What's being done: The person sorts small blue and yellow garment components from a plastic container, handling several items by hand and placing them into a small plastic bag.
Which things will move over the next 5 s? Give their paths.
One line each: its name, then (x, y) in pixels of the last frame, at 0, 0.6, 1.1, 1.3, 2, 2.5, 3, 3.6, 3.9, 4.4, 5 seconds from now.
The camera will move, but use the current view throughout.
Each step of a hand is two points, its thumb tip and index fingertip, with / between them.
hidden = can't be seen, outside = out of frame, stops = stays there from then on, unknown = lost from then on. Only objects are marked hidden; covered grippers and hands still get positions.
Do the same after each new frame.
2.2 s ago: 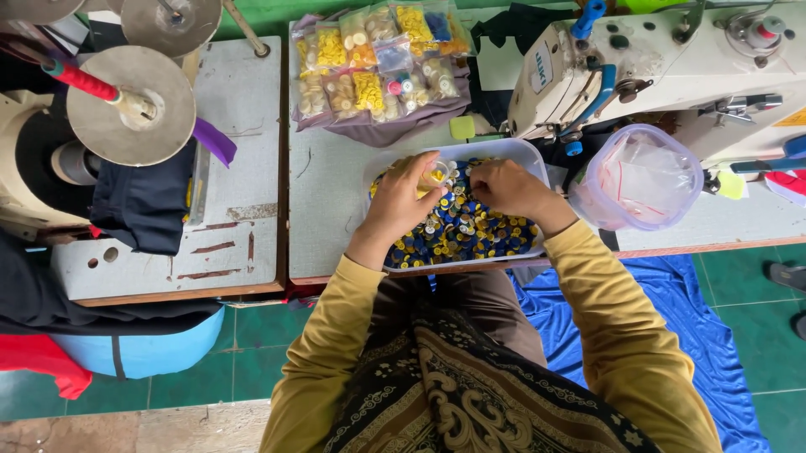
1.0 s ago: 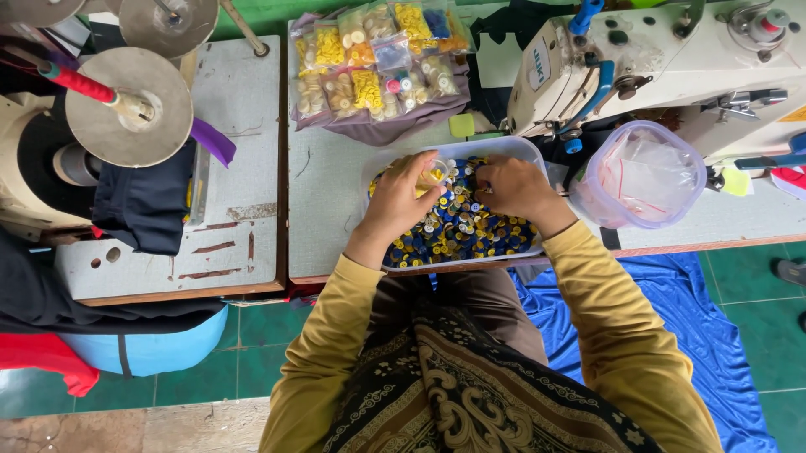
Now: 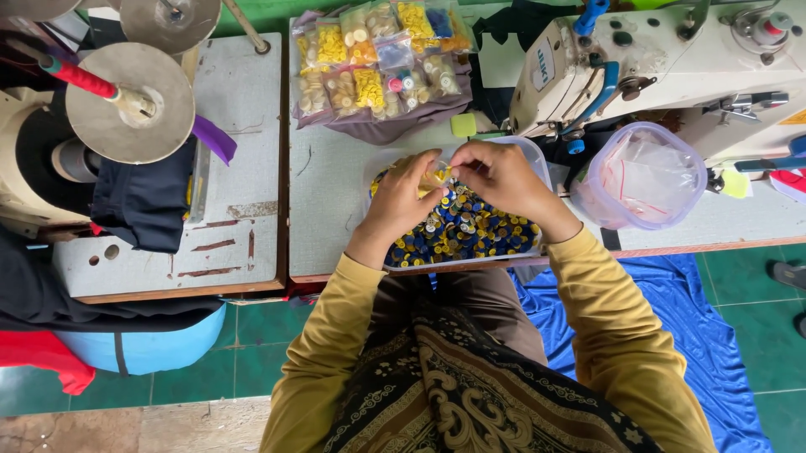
right hand: (458, 169)/(450, 168) (475, 191)/(451, 200) (491, 226)/(480, 228) (485, 187)/(470, 182) (501, 189)/(497, 197) (475, 186)/(477, 180) (478, 181)/(472, 181) (477, 197)/(470, 196) (487, 204)/(481, 204) (488, 198)/(478, 192) (485, 195)/(476, 197)

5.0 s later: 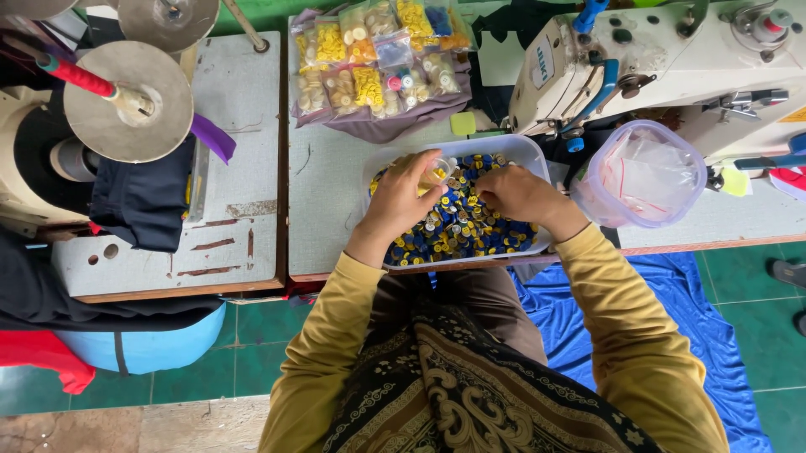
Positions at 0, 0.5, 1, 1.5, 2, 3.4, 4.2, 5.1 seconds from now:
right hand: (485, 194)/(476, 195) (452, 158)/(443, 154) (484, 189)/(472, 185) (477, 196)/(473, 191) (477, 185)/(474, 184) (478, 207)/(477, 201) (472, 189)/(472, 183) (487, 167)/(480, 167)

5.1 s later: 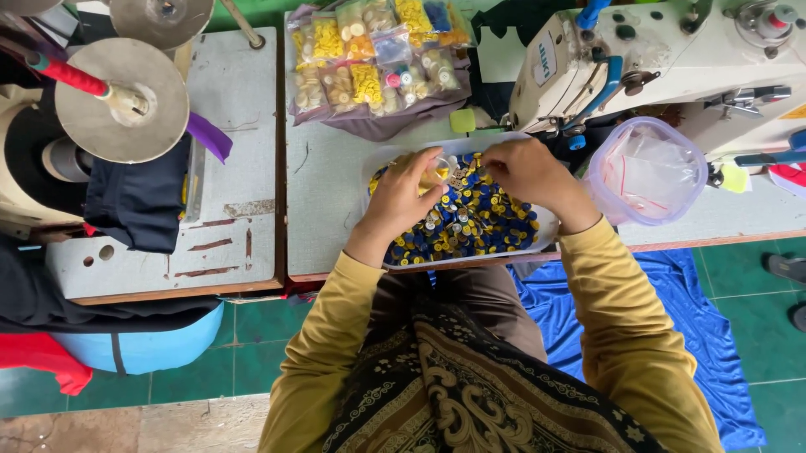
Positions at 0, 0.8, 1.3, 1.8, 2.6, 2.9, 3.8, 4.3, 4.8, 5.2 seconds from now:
right hand: (487, 165)/(479, 165) (485, 165)/(482, 156) (484, 167)/(484, 165) (478, 172)/(471, 170) (476, 182)/(469, 180) (458, 157)/(447, 158) (469, 178)/(465, 178) (474, 179)/(472, 180) (468, 153)/(457, 151) (482, 174)/(483, 169)

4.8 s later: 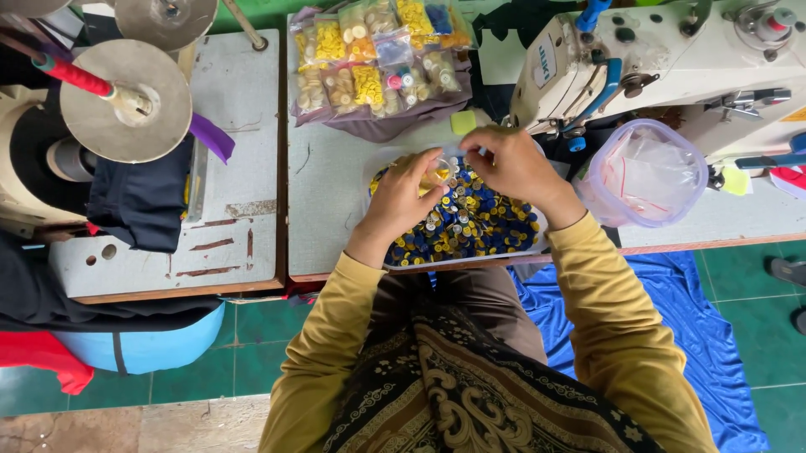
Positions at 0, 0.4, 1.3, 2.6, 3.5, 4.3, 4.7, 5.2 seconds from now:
right hand: (469, 154)/(458, 152) (484, 175)/(484, 170) (483, 172)/(477, 170) (481, 191)/(479, 189) (474, 194)/(470, 195) (459, 164)/(450, 162) (455, 159)/(440, 161) (450, 198)/(449, 199)

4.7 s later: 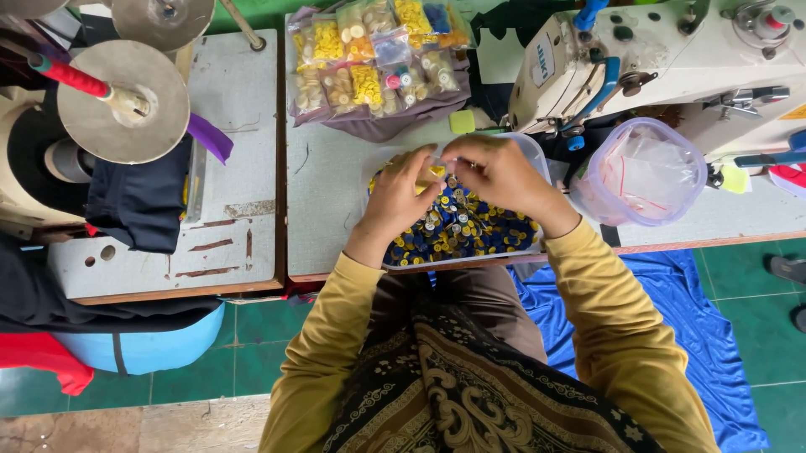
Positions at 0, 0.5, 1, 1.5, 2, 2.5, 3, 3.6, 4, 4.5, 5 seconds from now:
right hand: (454, 159)/(439, 160) (449, 197)/(448, 198) (457, 183)/(457, 187) (447, 194)/(442, 194) (447, 162)/(441, 159) (450, 196)/(440, 197) (453, 183)/(453, 180) (514, 183)/(512, 175) (467, 176)/(446, 166) (468, 227)/(460, 225) (494, 171)/(488, 173)

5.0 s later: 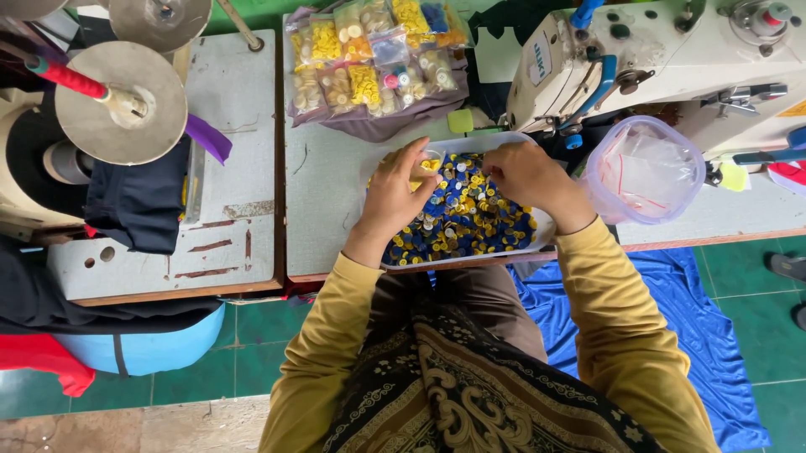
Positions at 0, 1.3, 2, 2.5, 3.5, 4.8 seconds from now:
right hand: (492, 170)/(487, 172) (464, 155)/(453, 154) (471, 188)/(468, 179) (475, 181)/(469, 179) (465, 147)/(457, 152) (451, 180)/(453, 184)

